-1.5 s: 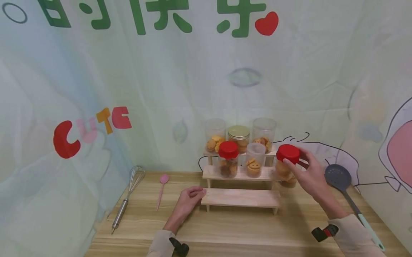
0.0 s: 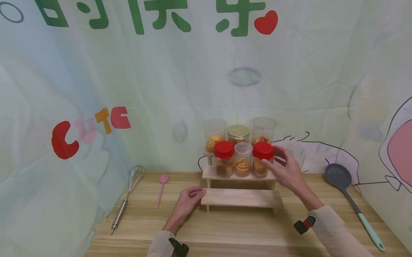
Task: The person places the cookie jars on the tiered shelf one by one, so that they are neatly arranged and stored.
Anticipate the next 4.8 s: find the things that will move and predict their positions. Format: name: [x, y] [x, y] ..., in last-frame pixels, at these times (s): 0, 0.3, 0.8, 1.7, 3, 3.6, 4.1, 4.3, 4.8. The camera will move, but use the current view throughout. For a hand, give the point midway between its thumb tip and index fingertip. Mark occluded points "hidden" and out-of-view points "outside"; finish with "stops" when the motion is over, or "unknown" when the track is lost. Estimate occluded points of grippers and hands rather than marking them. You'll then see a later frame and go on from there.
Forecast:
tall clear cookie jar: [294, 163] [294, 163] [294, 163] [292, 167] [299, 178] [267, 182] [246, 180] [240, 180] [234, 179]
right hand: [260, 152] [278, 152] [295, 150] [287, 153] [293, 160] [261, 167] [239, 166] [232, 166] [226, 168]

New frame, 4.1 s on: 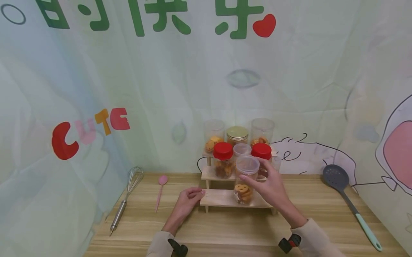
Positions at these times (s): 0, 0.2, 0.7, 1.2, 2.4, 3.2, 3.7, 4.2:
tall clear cookie jar: [245, 180] [239, 181] [233, 180] stops
small clear cookie jar: hidden hidden [275, 163] [275, 163] [276, 166] [279, 168] [286, 175] [293, 181]
right hand: [238, 167] [231, 167] [225, 168] [235, 176] [268, 158] [272, 158] [278, 164] [286, 170]

